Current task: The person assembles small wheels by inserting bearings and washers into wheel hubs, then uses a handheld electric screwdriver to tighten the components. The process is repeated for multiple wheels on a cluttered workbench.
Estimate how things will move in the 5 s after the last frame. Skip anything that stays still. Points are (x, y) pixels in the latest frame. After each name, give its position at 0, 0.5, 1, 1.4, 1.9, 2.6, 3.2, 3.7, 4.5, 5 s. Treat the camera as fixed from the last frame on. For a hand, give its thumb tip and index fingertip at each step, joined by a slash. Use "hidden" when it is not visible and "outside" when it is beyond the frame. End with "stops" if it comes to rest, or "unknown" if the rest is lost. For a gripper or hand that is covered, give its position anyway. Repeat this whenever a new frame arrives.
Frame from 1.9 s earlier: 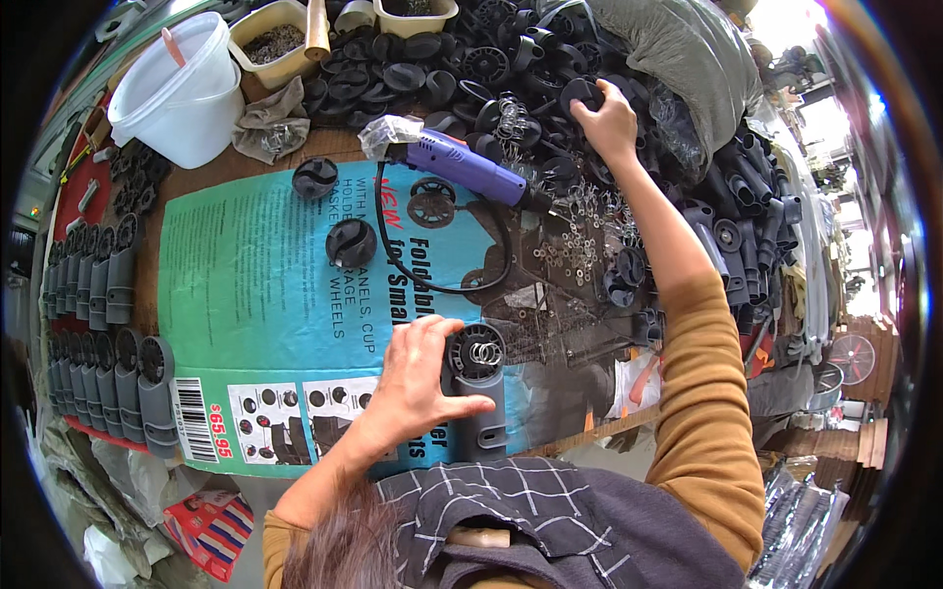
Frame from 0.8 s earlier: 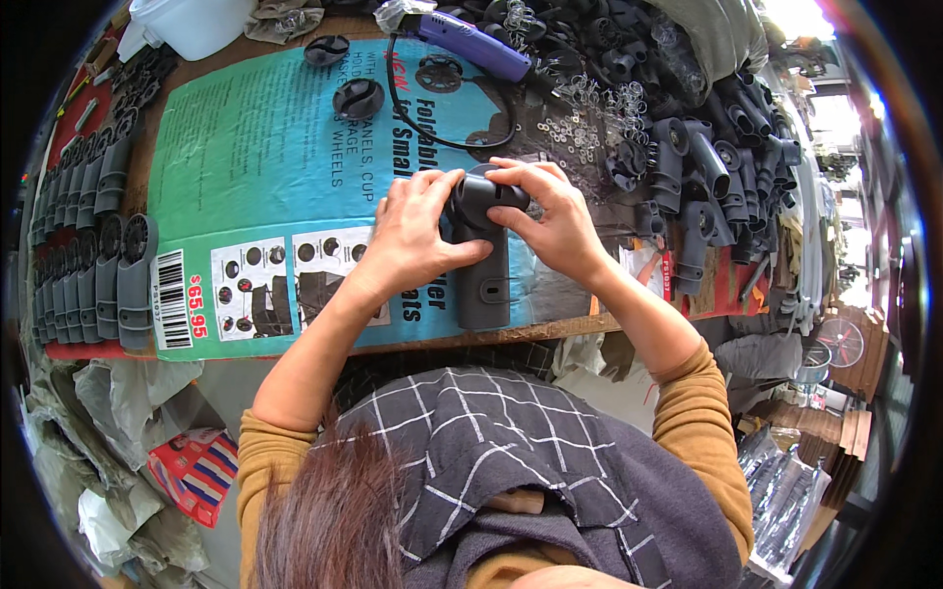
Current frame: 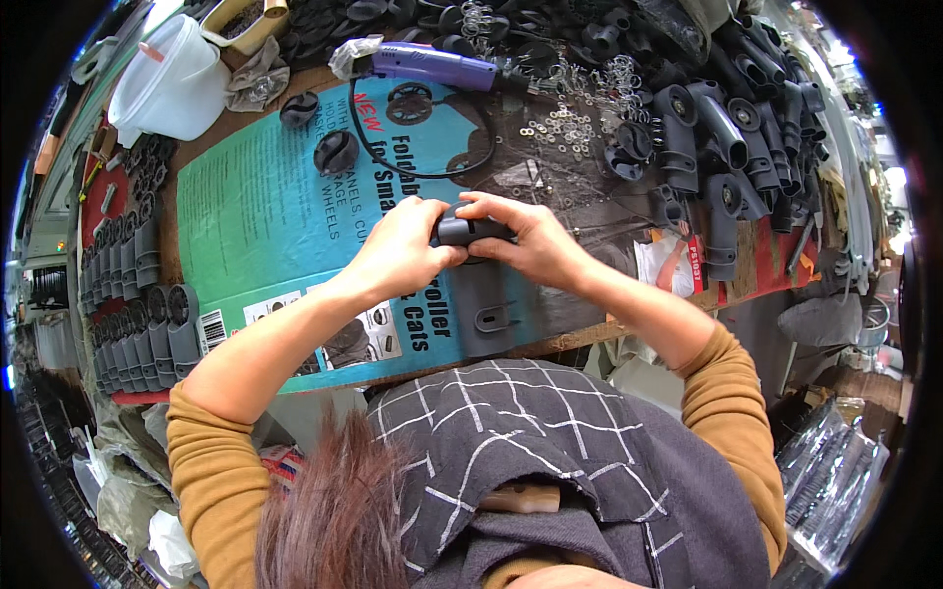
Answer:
purple electric screwdriver: (435, 66) (435, 66) (435, 66) (435, 66) (435, 66) (435, 66) (435, 66) (435, 66) (420, 62) (584, 129)
long gray plastic hub housing: (480, 292) (500, 323) (488, 260) (475, 305) (480, 313) (482, 321) (478, 315) (478, 316) (484, 313) (489, 316)
dark round hub cover with socket: (469, 228) (516, 283) (483, 275) hidden hidden hidden hidden hidden hidden hidden
small metal washer: hidden hidden hidden hidden (540, 185) (471, 259) (464, 267) (462, 269) hidden hidden
left hand: (459, 256)/(445, 219) (519, 282)/(495, 255) (474, 298)/(456, 214) (499, 262)/(467, 218) (492, 276)/(470, 228) (493, 274)/(465, 222) (496, 279)/(461, 230) (498, 283)/(464, 233) (498, 265)/(482, 265) (501, 264)/(482, 260)
right hand: (474, 250)/(463, 218) (507, 314)/(531, 245) (502, 279)/(504, 246) (493, 286)/(488, 262) (543, 183)/(546, 182) (477, 259)/(479, 253) (605, 121)/(607, 120) (583, 66)/(586, 67) (440, 85)/(438, 44) (534, 154)/(545, 119)

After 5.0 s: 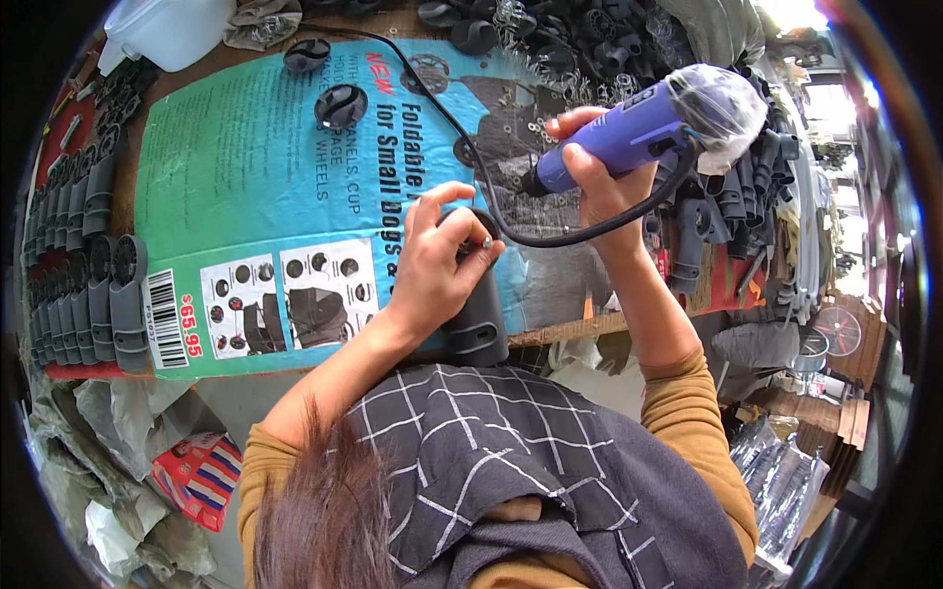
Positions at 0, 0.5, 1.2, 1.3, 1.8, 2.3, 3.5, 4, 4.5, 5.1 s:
purple electric screwdriver: (626, 135) (675, 227) (679, 251) (680, 257) (668, 274) (639, 259) (622, 184) (403, 58) (417, 59) (417, 59)
long gray plastic hub housing: (477, 302) (474, 305) (474, 305) (472, 306) (478, 305) (477, 304) (474, 303) (463, 292) (768, 92) hidden
left hand: (495, 251)/(478, 244) (497, 250)/(480, 245) (499, 252)/(479, 245) (500, 252)/(481, 244) (498, 252)/(487, 237) (490, 248)/(481, 229) (499, 242)/(479, 203) (468, 231)/(457, 206) (509, 149)/(492, 121) (151, 294)/(113, 274)
right hand: (566, 147)/(581, 118) (766, 266)/(691, 151) (760, 318)/(694, 165) (762, 317)/(697, 170) (751, 345)/(694, 182) (711, 322)/(649, 160) (702, 220)/(587, 78) (434, 72)/(463, 25) (793, 94)/(780, 89) (685, 91)/(671, 81)

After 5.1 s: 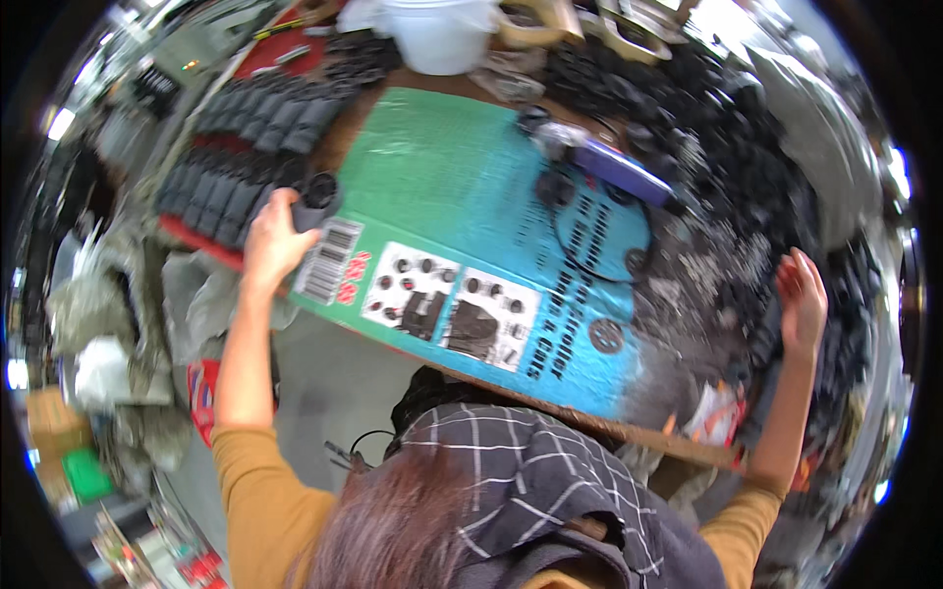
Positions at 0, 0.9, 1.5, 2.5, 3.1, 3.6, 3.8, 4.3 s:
long gray plastic hub housing: (306, 209) (623, 356) stops
dark round hub cover with socket: hidden hidden hidden hidden hidden (751, 210) (701, 232) (667, 362)
metal coil spring: hidden (691, 191) (676, 246) (641, 322) stops
left hand: (321, 231)/(295, 193) (652, 257)/(645, 222) (660, 229)/(658, 234) (621, 362)/(628, 287) (578, 273)/(579, 258) (577, 252)/(570, 240) (658, 269)/(647, 223) (616, 366)/(619, 283)
right hand: (801, 261)/(794, 250) (691, 194)/(696, 193) (674, 265)/(683, 229) (643, 333)/(647, 314) (680, 349)/(709, 322) (751, 212)/(762, 223) (711, 258)/(724, 241) (665, 368)/(684, 348)

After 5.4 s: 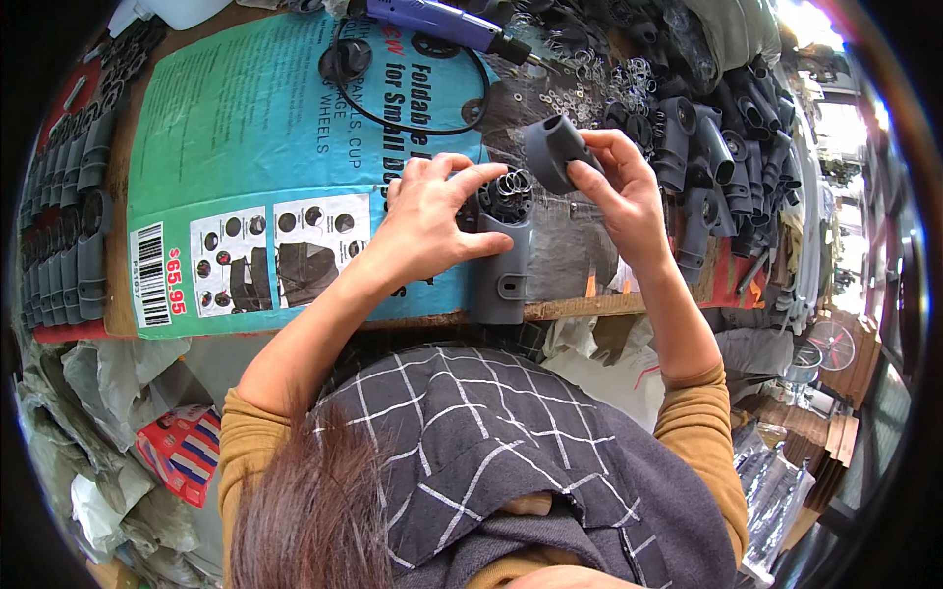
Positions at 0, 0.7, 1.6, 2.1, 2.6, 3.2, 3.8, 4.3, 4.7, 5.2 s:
long gray plastic hub housing: (501, 250) (502, 251) (500, 256) (500, 260) (503, 268) (537, 284) (534, 231) (494, 270) (482, 273) (486, 274)
dark round hub cover with socket: (558, 153) (549, 170) (547, 182) (510, 191) (498, 206) (543, 242) (480, 219) hidden hidden hidden
left hand: (501, 246)/(493, 170) (499, 248)/(499, 183) (505, 245)/(491, 167) (501, 210)/(482, 187) (484, 233)/(467, 196) (559, 242)/(521, 212) (489, 254)/(469, 160) (504, 230)/(486, 167) (502, 242)/(494, 186) (514, 241)/(499, 180)
right hand: (567, 170)/(566, 141) (567, 172)/(553, 165) (556, 195)/(561, 168) (524, 217)/(522, 183) (508, 236)/(505, 197) (527, 280)/(579, 212) (501, 221)/(510, 194) (508, 197)/(501, 187) (542, 162)/(542, 162) (555, 148)/(562, 148)

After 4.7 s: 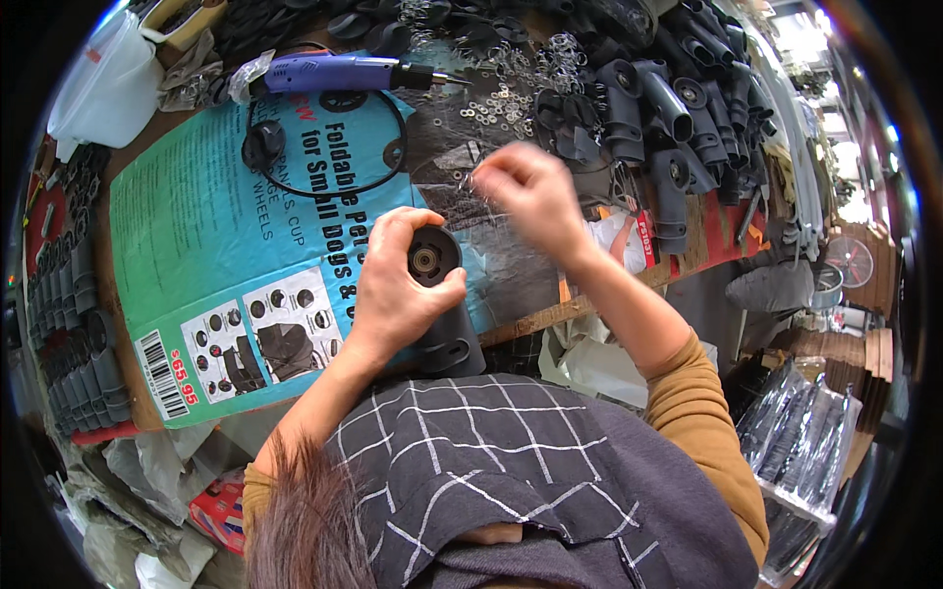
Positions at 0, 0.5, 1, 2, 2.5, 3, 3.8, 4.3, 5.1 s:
long gray plastic hub housing: (441, 312) (445, 312) (444, 316) (442, 313) (440, 302) (435, 293) (435, 290) (438, 292) (440, 301)
small metal washer: hidden (489, 166) (431, 254) (427, 263) (429, 268) (422, 266) (422, 267) (424, 265) (423, 249)
tangled bunch of metal springs: hidden hidden hidden (415, 7) (415, 7) (410, 5) (296, 23) stops
left hand: (456, 275)/(434, 222) (467, 271)/(435, 216) (460, 267)/(438, 218) (464, 270)/(438, 229) (467, 273)/(440, 228) (462, 272)/(435, 226) (461, 273)/(433, 226) (463, 272)/(436, 225) (458, 253)/(433, 211)
right hand: (479, 180)/(481, 179) (490, 160)/(497, 158) (441, 253)/(443, 247) (550, 83)/(551, 79) (431, 1)/outside (404, 18)/outside outside (490, 15)/(476, 12) (526, 126)/(528, 116)

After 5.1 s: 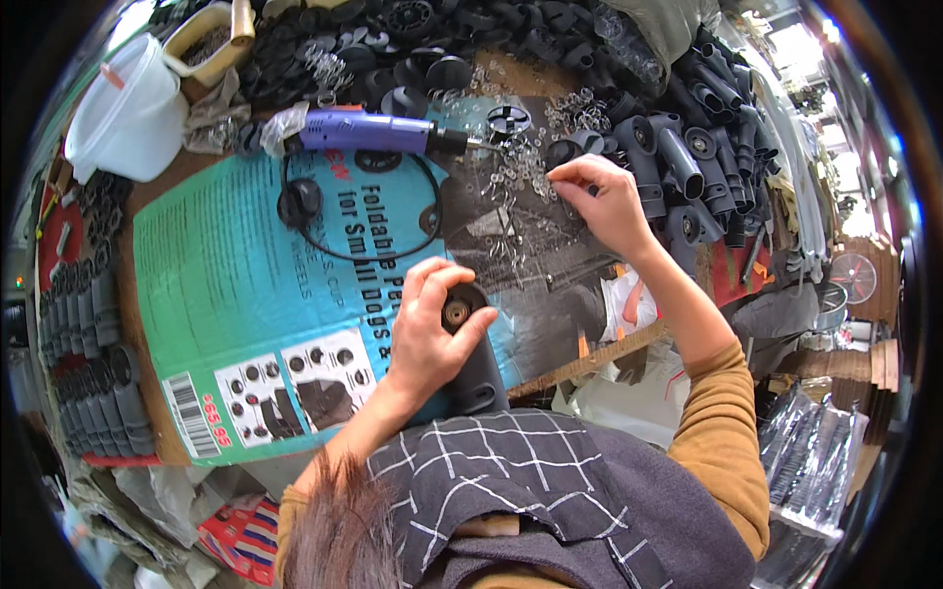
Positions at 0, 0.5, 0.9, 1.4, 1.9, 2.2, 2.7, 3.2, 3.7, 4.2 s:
purple electric screwdriver: (368, 133) (368, 133) (364, 94) (618, 240) (663, 277) (660, 286) (620, 347) (585, 378) (559, 365) (545, 102)
small metal nut: (550, 178) (492, 300) (493, 296) (490, 293) (488, 295) (489, 294) (471, 300) stops
left hand: (489, 315)/(467, 276) (489, 309)/(480, 301) (492, 307)/(483, 297) (488, 303)/(481, 290) (486, 302)/(483, 291) (487, 303)/(483, 292) (489, 308)/(475, 293) (481, 306)/(475, 282) (484, 303)/(468, 264) (490, 300)/(465, 261)
right hand: (552, 190)/(554, 180) (447, 229)/(465, 195) (389, 136)/(398, 68) (606, 251)/(599, 204) (767, 302)/(693, 201) (765, 325)/(682, 214) (726, 428)/(648, 262) (672, 470)/(615, 282) (639, 472)/(549, 271) (521, 106)/(500, 69)

